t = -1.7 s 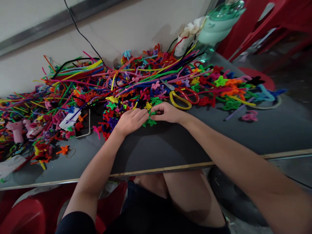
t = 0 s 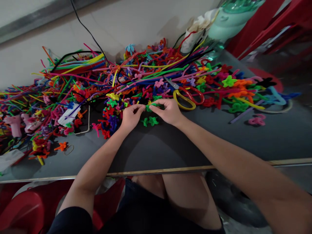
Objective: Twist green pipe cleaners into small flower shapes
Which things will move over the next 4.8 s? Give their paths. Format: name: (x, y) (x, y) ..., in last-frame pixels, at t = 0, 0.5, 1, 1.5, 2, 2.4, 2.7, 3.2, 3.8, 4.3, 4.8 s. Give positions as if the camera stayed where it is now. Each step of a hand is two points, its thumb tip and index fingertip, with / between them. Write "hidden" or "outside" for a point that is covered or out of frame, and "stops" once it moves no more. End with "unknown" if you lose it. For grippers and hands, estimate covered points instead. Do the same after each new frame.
left hand: (145, 106)/(146, 109) (145, 105)/(145, 107) (143, 105)/(143, 107) (142, 104)/(141, 108) (150, 112)/(150, 112) (148, 109)/(144, 109) (148, 108)/(146, 104) (146, 107)/(145, 106) (142, 114)/(149, 111) (144, 114)/(145, 116) (143, 110)/(148, 107)
right hand: (149, 107)/(150, 110) (148, 105)/(150, 108) (146, 109)/(148, 115) (151, 105)/(147, 104) (154, 102)/(153, 105) (154, 108)/(145, 108) (154, 108)/(146, 108) (147, 109)/(145, 109) (147, 115)/(151, 118) (148, 116)/(151, 117) (148, 111)/(150, 113)

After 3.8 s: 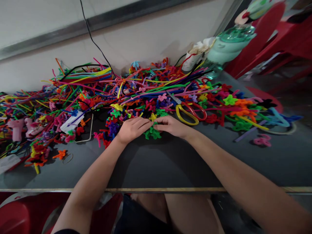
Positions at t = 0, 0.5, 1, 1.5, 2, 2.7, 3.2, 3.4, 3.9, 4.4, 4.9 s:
small green pipe cleaner flower: (154, 124) (153, 125) (154, 121) (153, 124) (152, 120) (153, 117) (152, 119) (152, 118) (151, 118) (153, 120) (154, 124)
left hand: (146, 126)/(153, 124) (148, 126)/(149, 128) (147, 122)/(152, 119) (148, 123)/(147, 127) (151, 119)/(150, 122) (149, 117)/(150, 116) (148, 118)/(149, 118) (148, 118)/(149, 117) (148, 117)/(148, 115) (152, 119)/(150, 119) (145, 111)/(160, 124)
right hand: (151, 127)/(154, 130) (151, 128)/(154, 129) (152, 124)/(154, 126) (153, 124)/(154, 126) (151, 122)/(156, 126) (151, 119)/(154, 124) (151, 121)/(157, 126) (151, 120)/(156, 125) (154, 114)/(156, 122) (156, 116)/(158, 125) (155, 120)/(159, 126)

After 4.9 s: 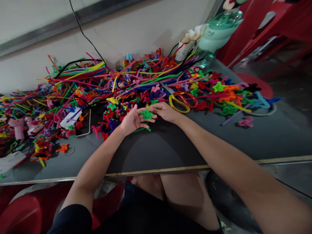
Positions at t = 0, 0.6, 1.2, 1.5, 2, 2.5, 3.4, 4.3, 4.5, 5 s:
small green pipe cleaner flower: (147, 114) (150, 123) (148, 124) (139, 111) (142, 113) (146, 107) (147, 107) (149, 109) stops
left hand: (138, 102)/(153, 114) (143, 104)/(170, 122) (141, 105)/(167, 120) (128, 98)/(149, 100) (131, 102)/(149, 100) (141, 109)/(142, 106) (143, 108)/(143, 115) (142, 114)/(145, 111) (144, 114)/(142, 112) (144, 115)/(141, 114)
right hand: (148, 110)/(153, 116) (144, 119)/(147, 123) (146, 108)/(150, 115) (153, 101)/(148, 98) (142, 115)/(139, 108) (144, 110)/(147, 109) (144, 110)/(146, 111) (145, 112)/(144, 113) stops

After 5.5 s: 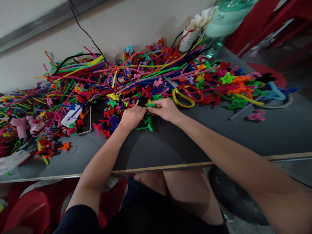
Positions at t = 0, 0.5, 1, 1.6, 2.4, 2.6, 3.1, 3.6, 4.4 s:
right hand: (147, 110)/(147, 111) (145, 108)/(147, 109) (147, 105)/(152, 108) (147, 108)/(150, 111) (146, 105)/(149, 106) (146, 107)/(148, 107) (145, 107)/(148, 108) (147, 104)/(147, 104) (147, 106)/(145, 103)

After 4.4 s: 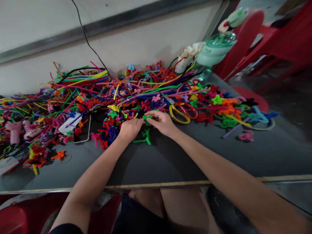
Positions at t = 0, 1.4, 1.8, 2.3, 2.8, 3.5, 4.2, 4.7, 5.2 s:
left hand: (143, 122)/(141, 122) (144, 119)/(142, 119) (145, 119)/(144, 120) (145, 121)/(144, 117) (144, 123)/(142, 124) (147, 122)/(147, 122) (146, 119)/(146, 120) (146, 121)/(148, 116) (144, 120)/(145, 119)
right hand: (146, 119)/(144, 115) (146, 120)/(145, 118) (146, 120)/(147, 118) (146, 119)/(146, 116) (147, 123)/(142, 119) (148, 121)/(149, 118) (149, 120)/(147, 122) stops

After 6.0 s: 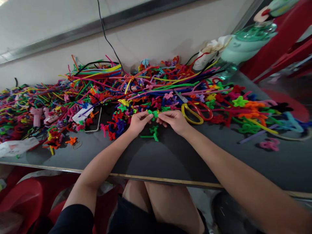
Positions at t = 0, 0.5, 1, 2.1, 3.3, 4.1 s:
left hand: (155, 114)/(152, 120) (154, 114)/(151, 118) (156, 117)/(151, 121) (154, 114)/(151, 118) (160, 120)/(155, 120) (155, 114)/(151, 114)
right hand: (157, 116)/(156, 121) (155, 117)/(155, 118) (154, 122)/(155, 121) (156, 118)/(156, 120) (156, 124)/(161, 121) (155, 116)/(157, 116)

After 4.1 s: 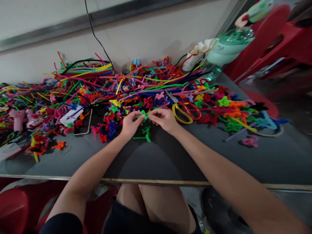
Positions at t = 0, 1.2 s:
left hand: (146, 116)/(143, 115) (149, 119)/(145, 123)

